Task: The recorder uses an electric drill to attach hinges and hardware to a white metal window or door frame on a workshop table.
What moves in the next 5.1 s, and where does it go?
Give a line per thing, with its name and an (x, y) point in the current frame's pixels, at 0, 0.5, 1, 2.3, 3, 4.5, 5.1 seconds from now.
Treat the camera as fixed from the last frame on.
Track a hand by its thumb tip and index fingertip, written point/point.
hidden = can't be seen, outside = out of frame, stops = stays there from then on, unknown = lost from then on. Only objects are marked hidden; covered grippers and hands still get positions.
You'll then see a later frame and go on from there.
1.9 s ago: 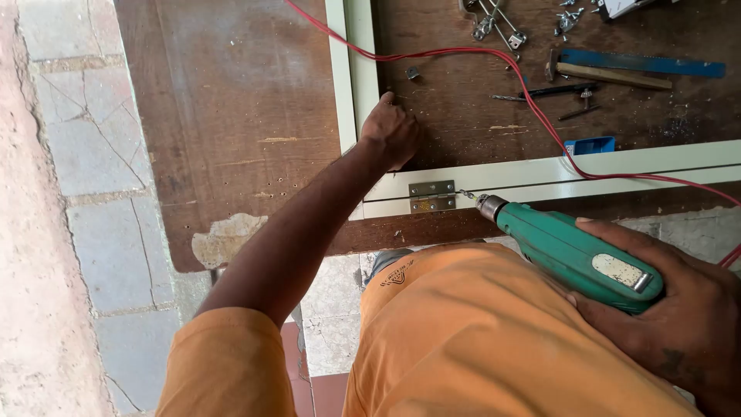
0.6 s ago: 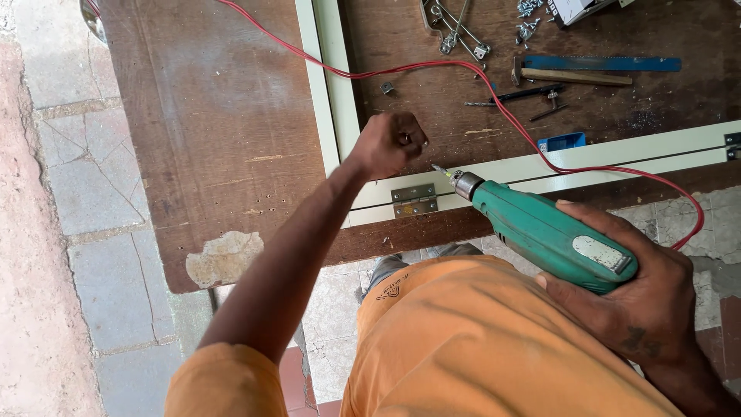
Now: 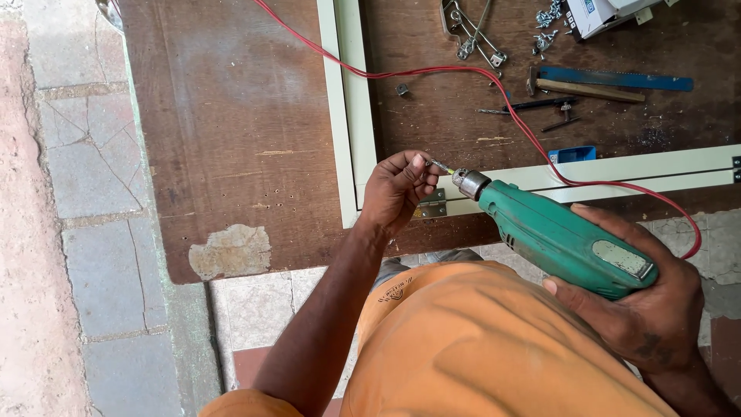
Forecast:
green electric drill with screwdriver bit: (558, 235) (554, 234) (516, 235) (478, 236) (443, 225) (495, 198) outside
small metal screw: (430, 162) (433, 161) (431, 201) (408, 208) hidden hidden hidden
left hand: (419, 157)/(428, 159) (418, 153)/(429, 156) (434, 221)/(392, 186) (397, 223)/(386, 197) (401, 225)/(389, 196) (415, 204)/(379, 199) (541, 195)/(544, 187)
right hand: (553, 282)/(584, 214) (548, 283)/(579, 214) (529, 281)/(533, 211) (513, 280)/(472, 213) (482, 247)/(431, 203) (523, 238)/(495, 166) outside

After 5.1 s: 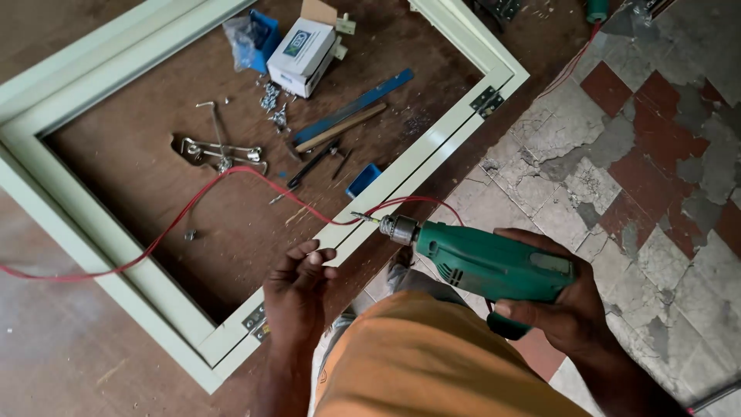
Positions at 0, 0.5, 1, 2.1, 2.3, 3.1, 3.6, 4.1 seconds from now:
green electric drill with screwdriver bit: (486, 262) (601, 173) (608, 148) (581, 112) (574, 113) (567, 111) (550, 105) (572, 91)
small metal screw: (321, 250) (471, 148) (488, 129) (516, 104) (513, 107) (508, 108) (502, 106) (503, 105)
left hand: (312, 257)/(313, 246) (468, 154)/(470, 158) (475, 124)/(484, 127) (491, 159)/(453, 136) (484, 165)/(452, 150) (487, 165)/(451, 154) (485, 164)/(452, 152) (468, 156)/(453, 153)
right hand: (509, 306)/(503, 236) (623, 201)/(607, 154) (625, 174)/(610, 129) (594, 133)/(587, 92) (587, 133)/(577, 93) (578, 130)/(567, 92) (580, 117)/(543, 89) (592, 109)/(569, 70)

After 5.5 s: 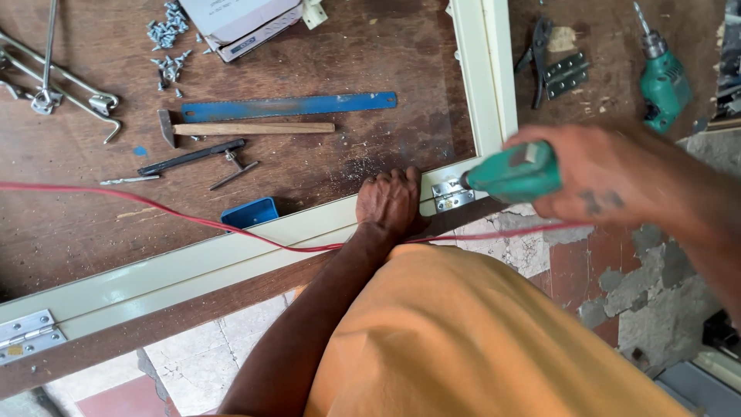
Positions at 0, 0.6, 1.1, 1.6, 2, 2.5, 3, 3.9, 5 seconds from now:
green electric drill with screwdriver bit: (512, 173) (516, 184) (521, 193) (516, 193) (579, 150) outside hidden outside hidden
white metal window frame: (261, 253) (261, 253) (261, 253) (261, 253) (261, 253) (261, 253) (261, 253) (261, 253) (362, 200)
left hand: (429, 222)/(403, 187) (425, 220)/(404, 186) (426, 211)/(403, 184) (430, 217)/(404, 183) (437, 191)/(418, 137) (256, 263)/(224, 114) unknown
right hand: (544, 214)/(524, 159) (563, 223)/(514, 165) (567, 232)/(512, 171) (556, 231)/(514, 167) (588, 203)/(572, 122) (411, 354)/(392, 278) (434, 227)/(442, 186) (322, 247)/(337, 215) (343, 213)/(331, 229)

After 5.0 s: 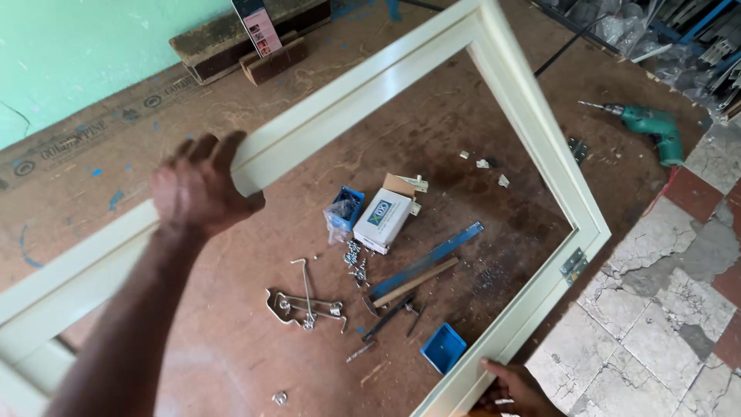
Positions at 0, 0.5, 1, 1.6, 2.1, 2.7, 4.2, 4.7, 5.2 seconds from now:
white metal window frame: (498, 347) (465, 353) (374, 369) outside outside (459, 379) (470, 331) (434, 380) (415, 391)
right hand: (486, 361)/(483, 379) (450, 347)/(428, 359) (397, 271)/(376, 231) (540, 308)/(472, 277) (510, 347)/(465, 306) (489, 301)/(479, 312) (499, 285)/(498, 236) (473, 337)/(468, 292) (460, 354)/(453, 309)

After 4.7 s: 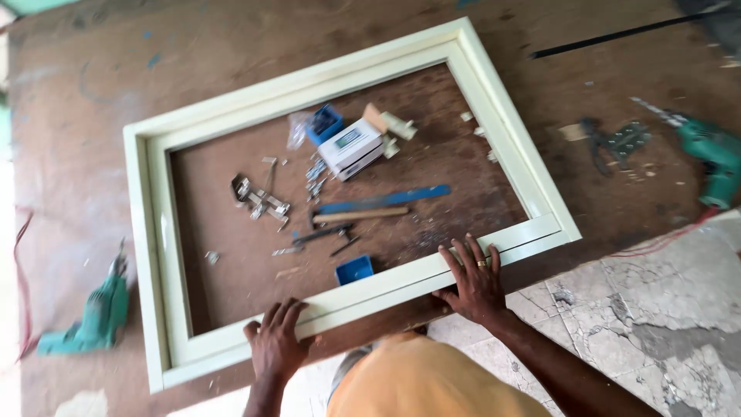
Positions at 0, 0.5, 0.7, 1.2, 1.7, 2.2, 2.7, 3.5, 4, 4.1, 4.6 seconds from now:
white metal window frame: (376, 292) (361, 299) (369, 293) (369, 297) (381, 287) (375, 290) (373, 298) (378, 290) (356, 288) stops
cream sliding bolt latch: (398, 126) (398, 126) (398, 126) (398, 126) (398, 126) (398, 126) (398, 126) (398, 126) (398, 126) (398, 126) (380, 123)
small empty blue plastic tray: (354, 270) (354, 270) (354, 270) (354, 270) (354, 270) (330, 240) stops
left hand: (315, 342)/(301, 304) (299, 345)/(287, 306) (309, 340)/(294, 306) (309, 341)/(293, 307) (317, 330)/(304, 292) (314, 336)/(304, 299) (328, 333)/(314, 297) (318, 335)/(303, 299) (306, 340)/(288, 303) (297, 342)/(277, 317) (229, 386)/(222, 376)
right hand: (435, 292)/(444, 247) (417, 302)/(426, 257) (424, 293)/(428, 249) (422, 297)/(430, 254) (428, 265)/(429, 242) (354, 259)/(349, 233) (400, 284)/(399, 272) (447, 292)/(429, 266) (423, 271)/(419, 253) (414, 229)/(415, 220) (427, 139)/(426, 128)

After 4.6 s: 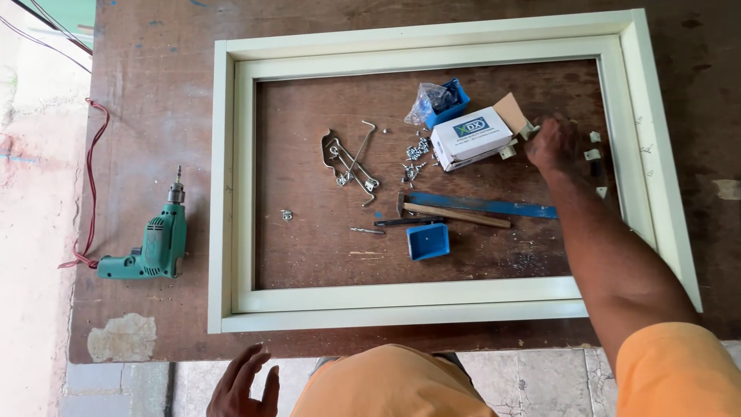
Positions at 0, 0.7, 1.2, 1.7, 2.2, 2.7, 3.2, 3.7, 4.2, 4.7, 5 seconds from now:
green electric drill with screwdriver bit: (161, 243) (161, 243) (161, 243) (161, 243) (161, 243) (161, 243) (161, 243) (161, 243) (161, 243) (131, 246) (78, 346)
cream sliding bolt latch: (529, 131) (530, 163) (204, 315) (178, 316) (187, 312) (208, 314) (215, 312) (224, 313) (232, 316) (186, 306) (186, 306)
left hand: (274, 370)/(267, 357) (299, 348)/(294, 333) (257, 350)/(243, 320) (230, 344)/(222, 316) (236, 350)/(237, 315) (234, 351)/(242, 316) (236, 355)/(237, 315) (237, 356)/(238, 316) (184, 311)/(179, 295) (141, 259)/(115, 221) (30, 329)/(98, 308)
right hand: (534, 140)/(538, 126) (524, 170)/(523, 165) (282, 295)/(277, 290) (262, 309)/(259, 303) (262, 312)/(257, 303) (285, 310)/(282, 295) (277, 316)/(277, 305) (278, 315)/(280, 306) (282, 318)/(284, 309) (265, 286)/(273, 277) outside/(129, 327)

